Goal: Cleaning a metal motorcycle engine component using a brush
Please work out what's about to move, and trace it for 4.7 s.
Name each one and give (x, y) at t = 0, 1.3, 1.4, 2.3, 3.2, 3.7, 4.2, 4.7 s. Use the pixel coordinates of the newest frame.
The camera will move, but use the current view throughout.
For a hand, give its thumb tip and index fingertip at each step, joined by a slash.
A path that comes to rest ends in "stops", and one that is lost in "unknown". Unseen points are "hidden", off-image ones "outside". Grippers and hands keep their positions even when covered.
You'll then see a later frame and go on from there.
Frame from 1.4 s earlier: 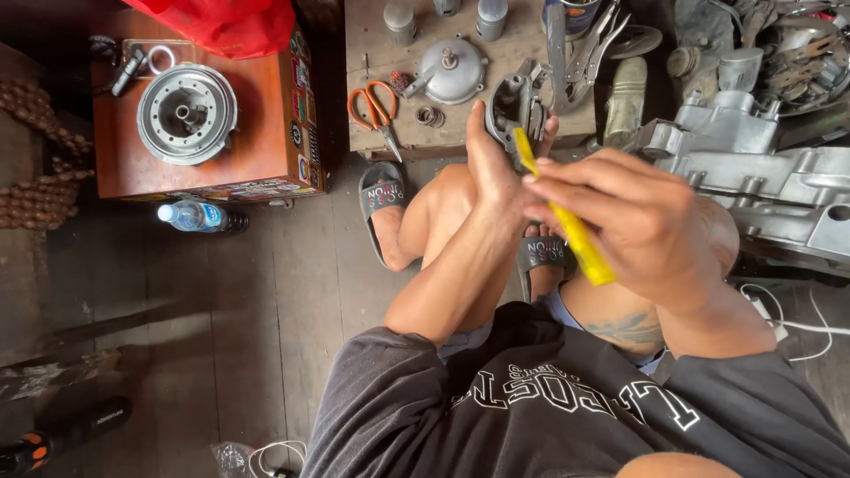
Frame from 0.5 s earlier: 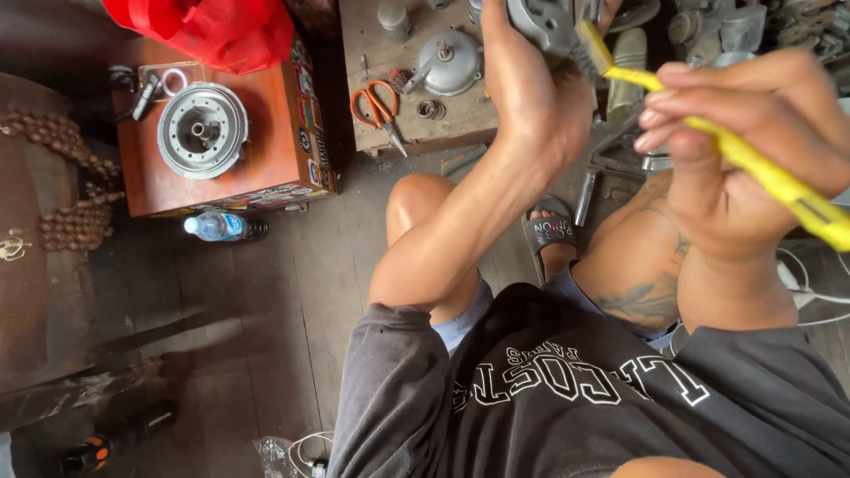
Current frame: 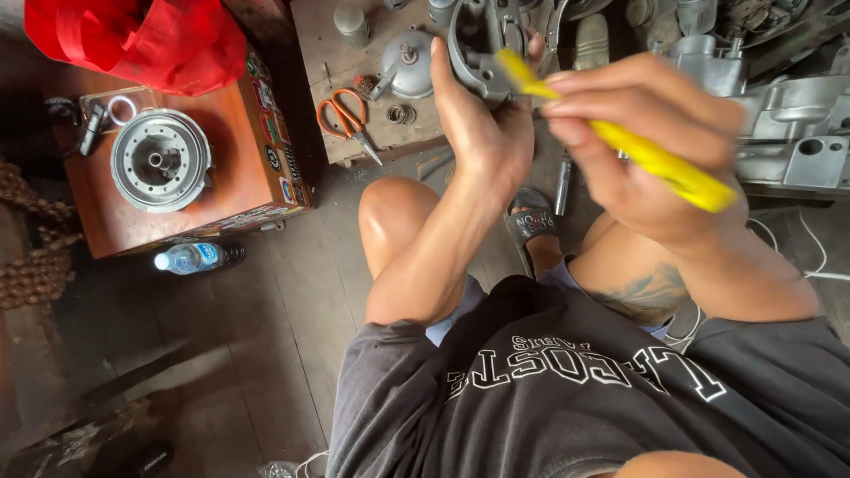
yellow-handled brush: (611, 133) (540, 180) (531, 173) (541, 170) (484, 167) (482, 160) (486, 165) (510, 178)
grey metal engine cover: (490, 48) (460, 98) (461, 100) (466, 81) (423, 104) (424, 114) (421, 118) (450, 120)
left hand: (439, 39)/(479, 21) (419, 86)/(455, 73) (423, 83)/(461, 73) (424, 76)/(464, 61) (381, 78)/(416, 78) (398, 84)/(405, 99) (384, 87)/(399, 106) (410, 84)/(435, 89)
right hand: (558, 119)/(551, 106) (517, 171)/(511, 164) (515, 168)/(503, 162) (522, 163)/(513, 159) (466, 157)/(460, 148) (465, 145)/(450, 136) (470, 147)/(456, 140) (487, 174)/(485, 162)

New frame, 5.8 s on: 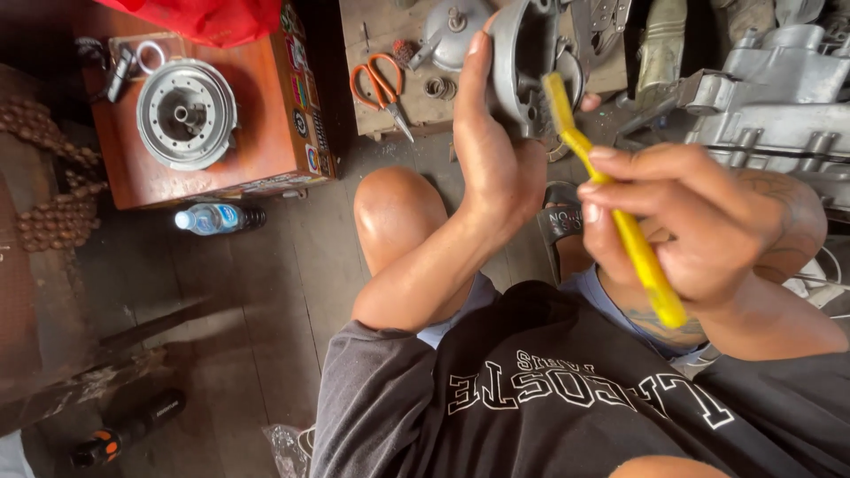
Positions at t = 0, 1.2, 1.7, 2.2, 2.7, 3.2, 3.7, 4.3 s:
yellow-handled brush: (616, 206) (739, 128) (764, 88) (755, 99) (737, 111) (724, 115) (745, 96) (726, 149)
grey metal engine cover: (534, 66) (559, 59) (595, 63) (606, 65) (598, 68) (599, 70) (609, 76) (605, 81)
left hand: (481, 39)/(522, 17) (519, 32)/(523, 19) (580, 49)/(562, 14) (592, 58)/(569, 7) (581, 57)/(552, 13) (581, 54)/(555, 20) (568, 53)/(545, 27) (583, 51)/(584, 45)
right hand: (588, 207)/(590, 189) (724, 129)/(781, 78) outside/(835, 44) outside/(822, 36) (811, 90)/(801, 61) (783, 92)/(774, 65) (849, 96)/(799, 62) (809, 191)/(766, 137)

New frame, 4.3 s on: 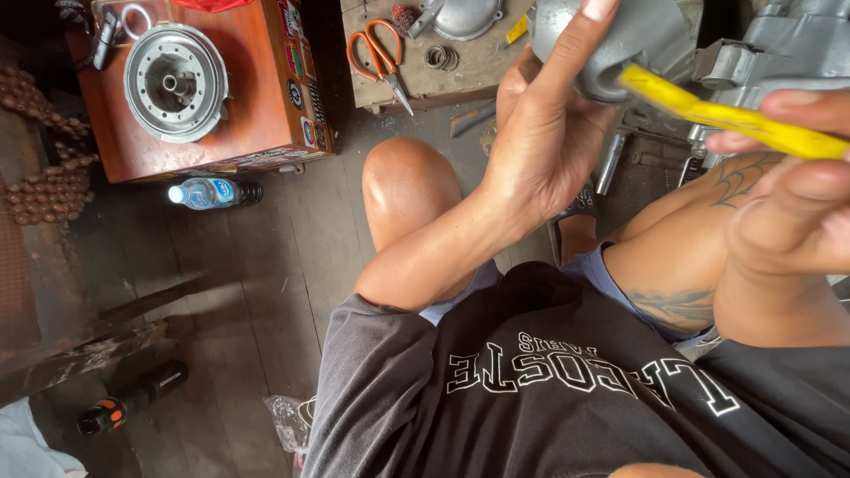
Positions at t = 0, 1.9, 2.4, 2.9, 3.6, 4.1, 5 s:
yellow-handled brush: (750, 125) hidden hidden (739, 129) (729, 132) hidden hidden
grey metal engine cover: (622, 44) (634, 105) (635, 100) (636, 94) (627, 94) (612, 97) (621, 87)
left hand: (599, 9)/(600, 2) (602, 26)/(634, 9) (567, 36)/outside (565, 38)/outside (553, 41)/outside (542, 28)/outside (573, 35)/outside

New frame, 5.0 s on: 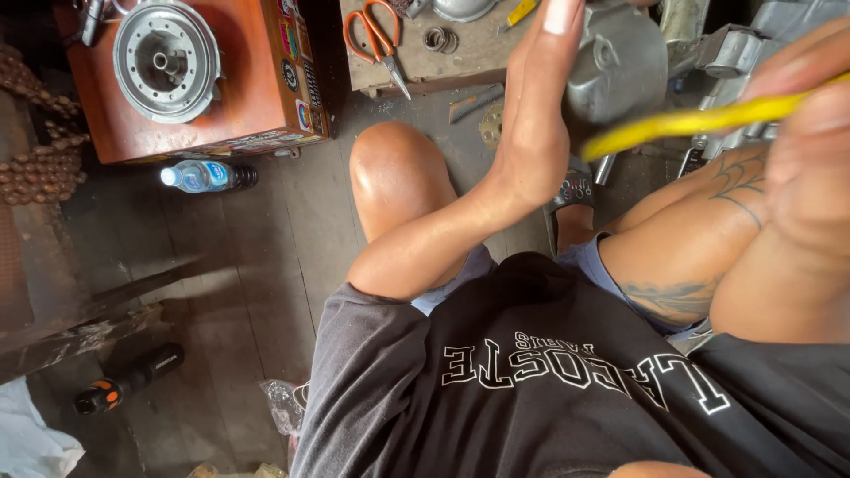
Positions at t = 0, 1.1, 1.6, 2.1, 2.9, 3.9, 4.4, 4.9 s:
yellow-handled brush: hidden (770, 110) (795, 89) (775, 97) (747, 111) (808, 66) outside outside
grey metal engine cover: (616, 66) (659, 105) (652, 112) (627, 95) (606, 98) (593, 95) (598, 101) (604, 124)
left hand: (566, 8)/outside (619, 177)/(718, 32) (599, 157)/(718, 49) (557, 32)/(677, 15) outside/(645, 6) outside/(616, 3) outside/(615, 9) (573, 14)/(622, 34)

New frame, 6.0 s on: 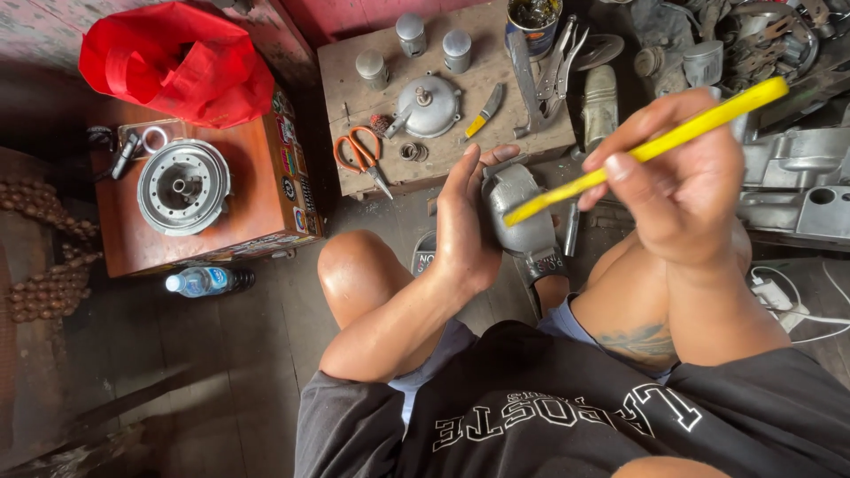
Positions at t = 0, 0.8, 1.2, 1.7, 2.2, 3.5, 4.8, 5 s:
yellow-handled brush: (641, 153) (648, 147) (603, 184) (653, 152) (622, 172) (658, 148) (655, 160) (656, 164)
left hand: (476, 145)/(518, 152) (481, 148)/(523, 158) (477, 147)/(520, 158) (479, 147)/(521, 156) (476, 147)/(518, 156) (490, 142)/(517, 149) (510, 144)/(496, 142) (510, 144)/(495, 143)
right hand: (604, 165)/(635, 139) (607, 160)/(636, 137) (581, 191)/(603, 166) (610, 164)/(641, 138) (595, 179)/(624, 154) (611, 160)/(641, 137) (613, 173)/(648, 144) (619, 169)/(655, 142)

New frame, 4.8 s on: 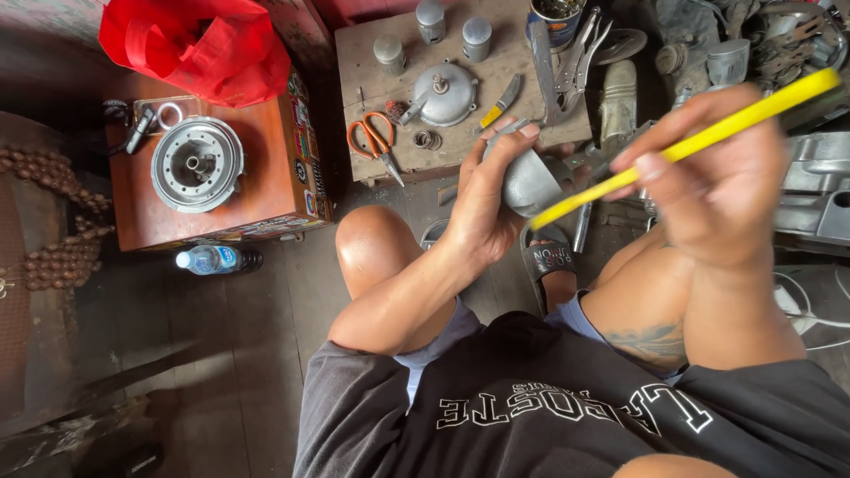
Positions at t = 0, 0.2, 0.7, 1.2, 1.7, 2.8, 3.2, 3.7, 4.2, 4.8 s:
yellow-handled brush: (680, 150) (682, 155) (671, 154) (696, 150) (674, 163) (648, 167) (619, 194) (676, 145) (674, 146) (646, 160)
grey metal engine cover: (530, 182) (531, 182) (528, 184) (532, 189) (531, 185) (541, 209) (541, 213) (546, 218) (547, 217) (552, 224)
left hand: (532, 130)/(516, 129) (532, 130)/(515, 130) (528, 133)/(513, 129) (535, 138)/(524, 141) (536, 135)/(519, 133) (523, 143)/(539, 153) (524, 145)/(549, 154) (534, 147)/(555, 158) (539, 152)/(556, 159) (539, 154)/(562, 171)
right hand: (636, 162)/(674, 134) (643, 159)/(681, 132) (633, 163)/(671, 135) (657, 153)/(700, 123) (637, 167)/(677, 137) (609, 182)/(630, 159) (599, 204)/(612, 176) (648, 159)/(645, 125) (640, 166)/(620, 141) (617, 176)/(608, 149)

